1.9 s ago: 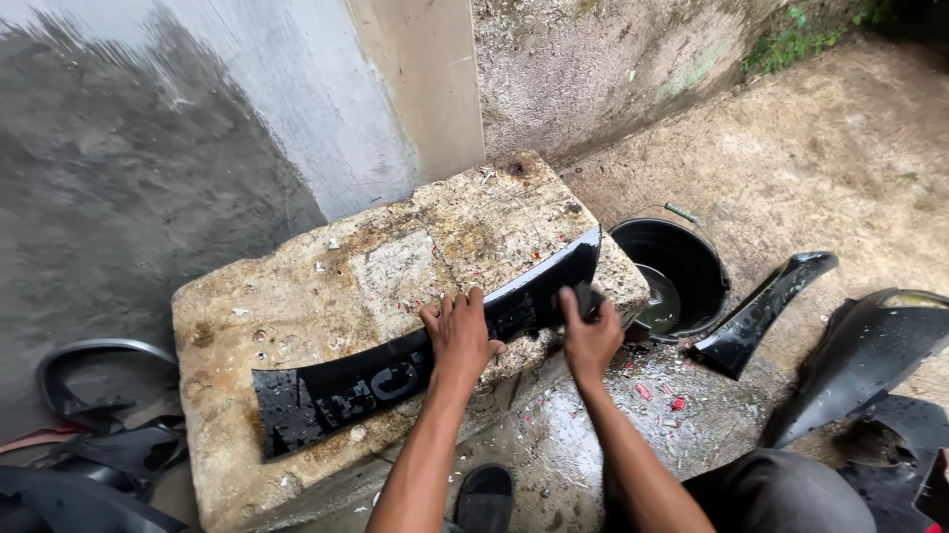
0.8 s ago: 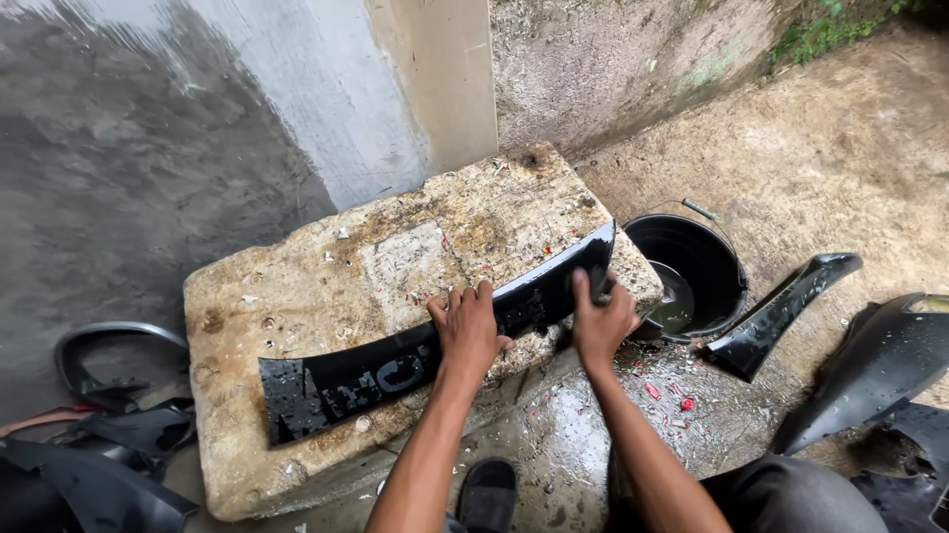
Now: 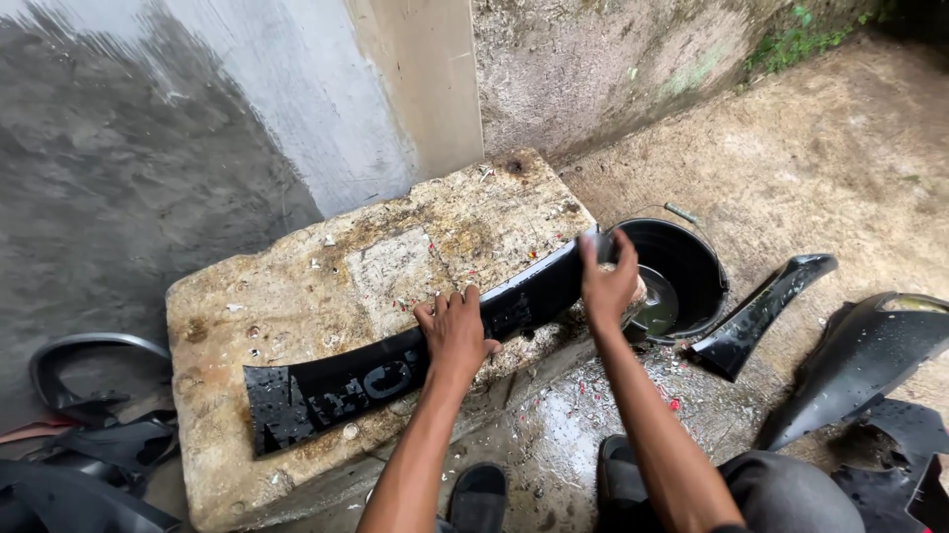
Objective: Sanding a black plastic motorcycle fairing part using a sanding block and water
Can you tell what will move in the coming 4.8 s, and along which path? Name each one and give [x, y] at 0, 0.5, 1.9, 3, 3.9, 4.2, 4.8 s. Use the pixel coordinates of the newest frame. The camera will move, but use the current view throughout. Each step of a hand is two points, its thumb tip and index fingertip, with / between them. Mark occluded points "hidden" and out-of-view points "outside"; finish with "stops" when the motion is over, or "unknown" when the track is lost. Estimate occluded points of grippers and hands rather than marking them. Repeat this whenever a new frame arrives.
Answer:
long curved black fairing panel with lettering: [429, 351] [438, 352] [444, 353] [448, 358] [454, 348] stops
small dark sanding block: [607, 249] [614, 233] [566, 240] [566, 244] [515, 291] [538, 273] [508, 293]
left hand: [496, 349]/[474, 298] [500, 347]/[483, 287] [297, 375]/[307, 393] [312, 380]/[314, 412] [317, 376]/[317, 405] [316, 367]/[317, 394] [315, 367]/[317, 396]
right hand: [581, 239]/[612, 230] [594, 220]/[609, 212] [581, 268]/[560, 236] [572, 260]/[562, 236] [530, 305]/[510, 283] [544, 289]/[531, 267] [515, 318]/[499, 292]

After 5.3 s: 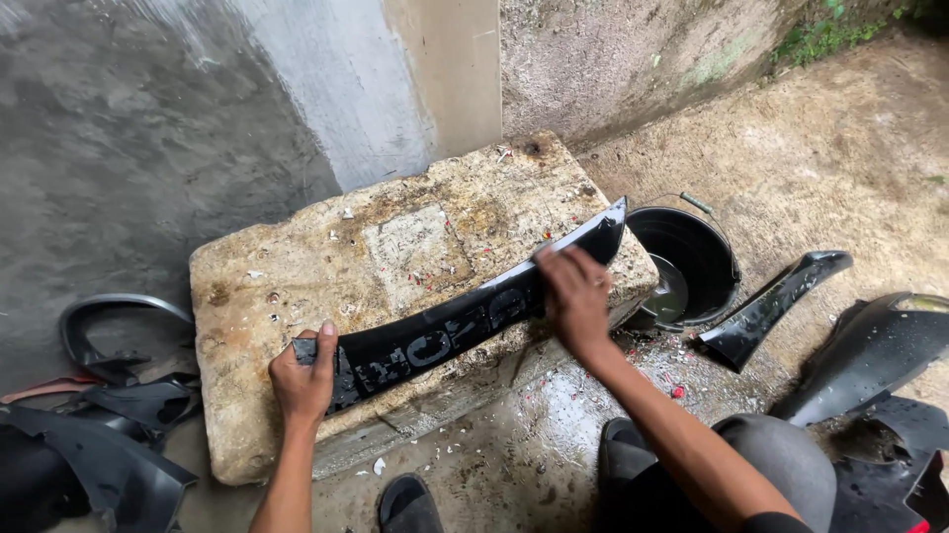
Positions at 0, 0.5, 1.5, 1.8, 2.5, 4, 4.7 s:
small dark sanding block: [543, 255] [576, 240] [606, 219] [538, 261] [558, 253] [444, 312] [531, 268]
right hand: [551, 280]/[536, 253] [575, 251]/[567, 241] [604, 230]/[600, 211] [548, 276]/[532, 257] [563, 271]/[555, 250] [461, 342]/[436, 313] [544, 286]/[528, 266]

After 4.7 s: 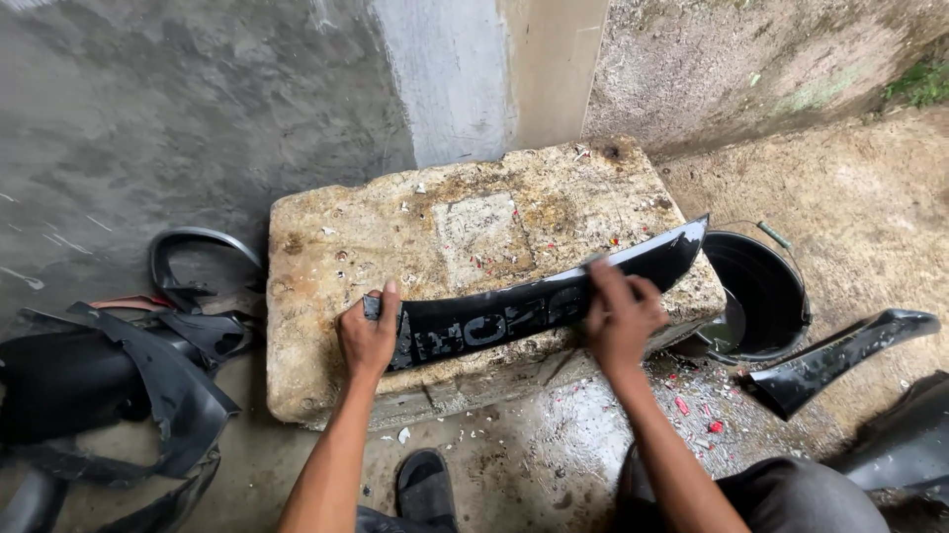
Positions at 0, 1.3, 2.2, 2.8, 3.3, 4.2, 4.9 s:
small dark sanding block: [596, 265] [645, 249] [610, 255] [604, 257] [569, 274] [619, 263] [534, 286]
right hand: [606, 286]/[594, 262] [642, 266]/[639, 244] [615, 274]/[602, 255] [611, 274]/[599, 256] [576, 295]/[565, 271] [615, 276]/[613, 258] [530, 308]/[523, 285]

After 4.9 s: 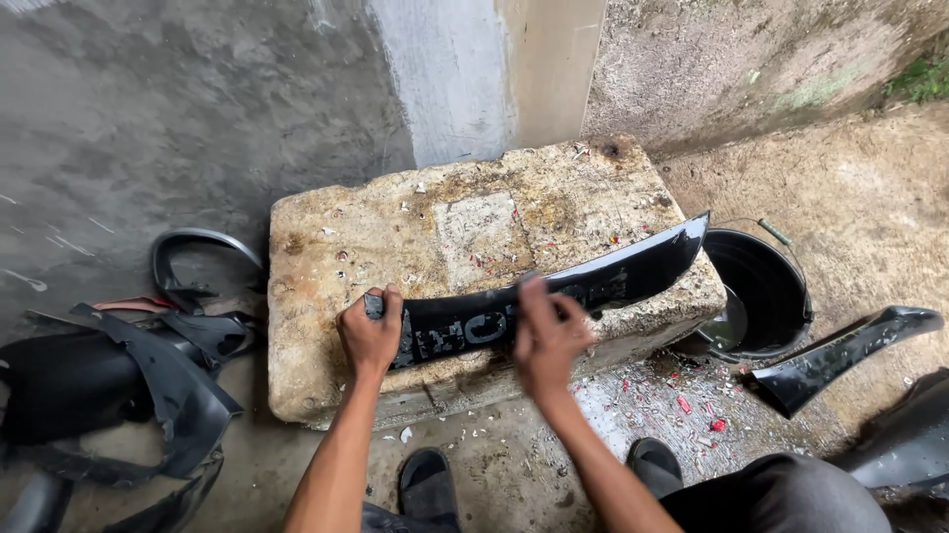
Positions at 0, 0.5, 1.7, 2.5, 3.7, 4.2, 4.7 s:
small dark sanding block: [529, 284] [600, 270] [631, 249] [610, 261] [641, 255] [458, 292] [546, 275]
right hand: [525, 307]/[518, 283] [586, 284]/[593, 260] [625, 267]/[627, 246] [595, 274]/[603, 255] [639, 268]/[642, 247] [466, 322]/[451, 294] [539, 287]/[535, 268]

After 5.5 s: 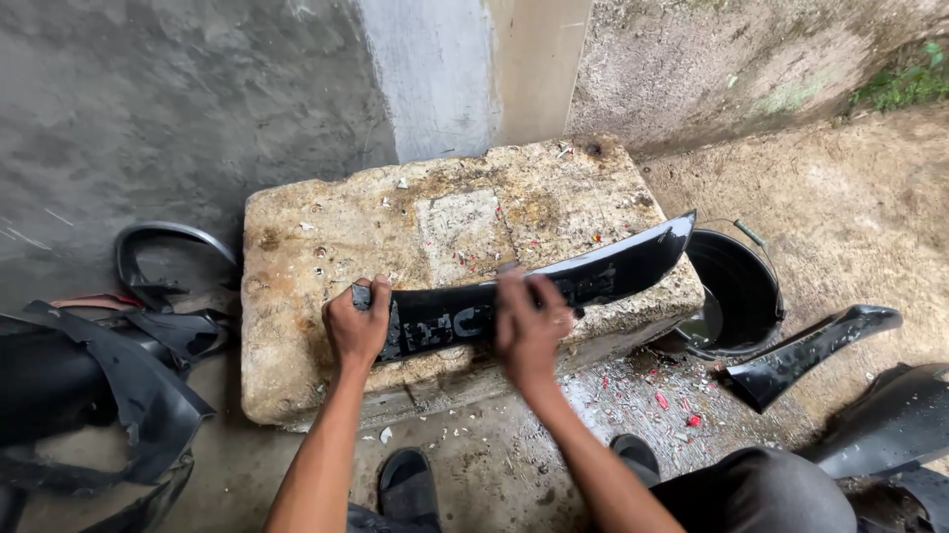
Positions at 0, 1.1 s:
small dark sanding block: [509, 274] [642, 247]
right hand: [501, 288]/[495, 271] [636, 262]/[636, 237]

